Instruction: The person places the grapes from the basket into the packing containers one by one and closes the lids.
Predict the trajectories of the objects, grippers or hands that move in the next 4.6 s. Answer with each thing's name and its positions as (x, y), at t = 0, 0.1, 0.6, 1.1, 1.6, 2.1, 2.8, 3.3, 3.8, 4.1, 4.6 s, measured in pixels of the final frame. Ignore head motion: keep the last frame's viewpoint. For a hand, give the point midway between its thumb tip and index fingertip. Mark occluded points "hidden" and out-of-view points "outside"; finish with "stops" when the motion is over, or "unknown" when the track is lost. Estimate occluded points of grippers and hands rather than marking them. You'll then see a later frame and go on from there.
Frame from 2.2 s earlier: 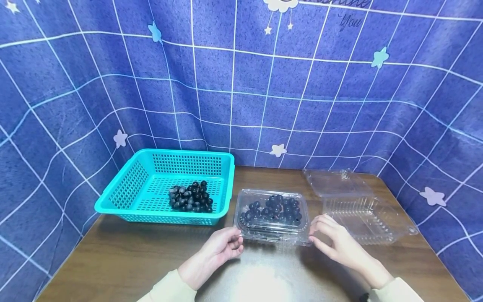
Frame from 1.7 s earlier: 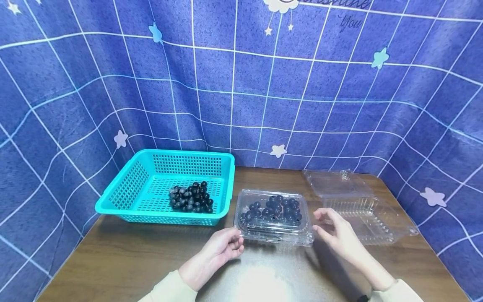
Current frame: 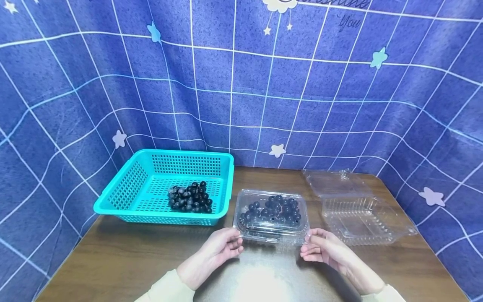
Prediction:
left hand: (234, 232) (234, 232) (234, 231) (234, 231) (235, 231) (228, 234) (219, 229) (206, 218) (201, 216) (198, 218) (196, 217)
right hand: (301, 239) (301, 239) (300, 240) (300, 238) (301, 238) (302, 233) (303, 226) (289, 231) (278, 234) stops

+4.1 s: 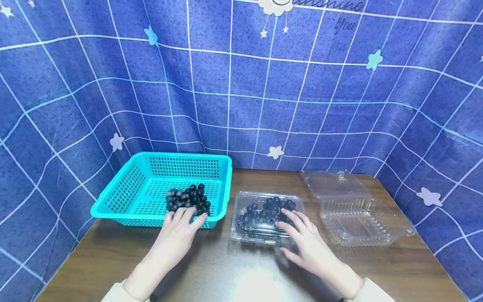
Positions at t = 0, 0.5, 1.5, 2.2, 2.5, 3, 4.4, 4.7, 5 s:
closed clear plastic container of grapes: (269, 219) (269, 219) (267, 211) (266, 197) (266, 193) (264, 186) (263, 177) stops
right hand: (274, 235) (274, 234) (273, 224) (270, 209) (270, 205) (269, 197) (266, 185) stops

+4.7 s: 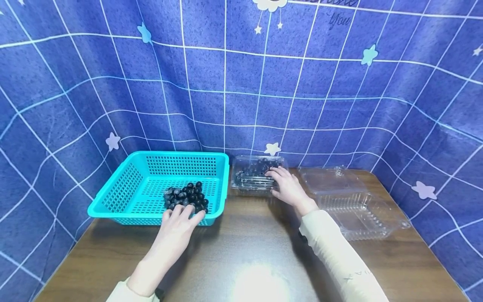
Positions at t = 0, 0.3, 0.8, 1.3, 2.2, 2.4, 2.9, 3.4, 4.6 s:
right hand: (264, 182) (266, 180) (278, 174) (297, 167) (334, 172) (341, 175) (352, 187) (359, 198) (379, 209)

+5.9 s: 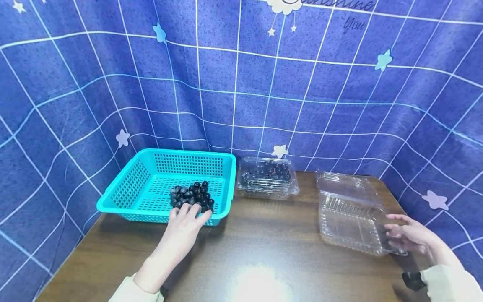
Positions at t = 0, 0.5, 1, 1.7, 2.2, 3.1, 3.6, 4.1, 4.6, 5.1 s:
open clear plastic clamshell container: (354, 214) (352, 213) (351, 209) (342, 201) (327, 200) (300, 209) (286, 212) (276, 213) (272, 212) (269, 213)
large bunch of dark grapes: (189, 196) (189, 196) (189, 196) (189, 196) (189, 196) (189, 196) (189, 196) (195, 204) stops
left hand: (197, 218) (197, 218) (197, 218) (197, 217) (196, 216) (195, 197) (193, 195) (197, 199) (202, 201) (201, 202)
right hand: (383, 226) (382, 223) (384, 218) (376, 208) (361, 204) (333, 212) (319, 219) (309, 225) (301, 227) (297, 227)

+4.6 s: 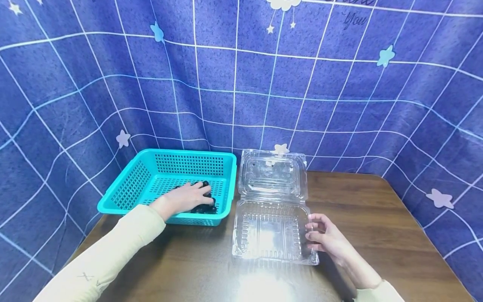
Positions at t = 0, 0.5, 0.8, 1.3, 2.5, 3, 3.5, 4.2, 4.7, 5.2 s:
large bunch of dark grapes: (195, 204) (195, 204) (195, 203) (195, 200) (194, 197) (201, 198) (214, 196) (231, 196) (245, 203) (256, 208)
left hand: (202, 201) (202, 202) (201, 201) (196, 201) (196, 190) (204, 186) (213, 181) (233, 177) (248, 187) (261, 197)

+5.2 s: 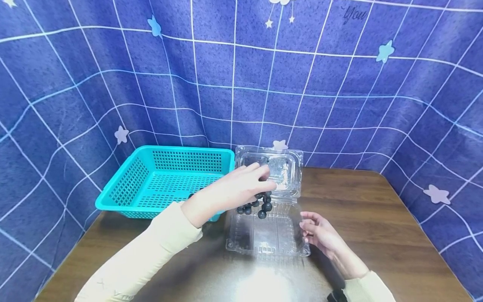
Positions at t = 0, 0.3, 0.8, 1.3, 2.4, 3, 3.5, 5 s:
large bunch of dark grapes: (254, 203) (257, 208) (259, 214) (266, 218) (270, 229) (272, 233) (272, 233) (270, 229)
left hand: (259, 193) (266, 197) (265, 207) (273, 210) (279, 224) (277, 232) (273, 230) (238, 189)

